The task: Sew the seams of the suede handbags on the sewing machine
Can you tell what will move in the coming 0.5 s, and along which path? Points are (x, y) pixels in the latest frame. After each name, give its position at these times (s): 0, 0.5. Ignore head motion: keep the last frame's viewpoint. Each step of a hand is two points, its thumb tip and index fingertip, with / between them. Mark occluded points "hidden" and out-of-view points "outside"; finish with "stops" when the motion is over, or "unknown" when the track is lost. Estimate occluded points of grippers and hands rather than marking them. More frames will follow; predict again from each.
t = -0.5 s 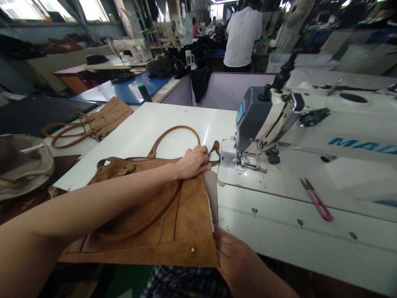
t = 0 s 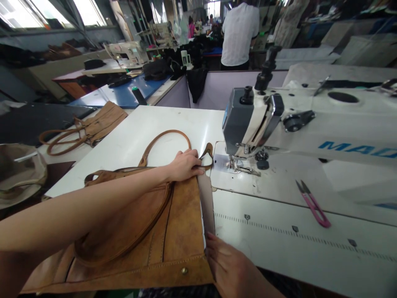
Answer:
brown suede handbag: (148, 225) (180, 192)
left hand: (203, 171)/(197, 171) (226, 157)/(224, 156)
right hand: (206, 265)/(186, 253) (226, 235)/(203, 231)

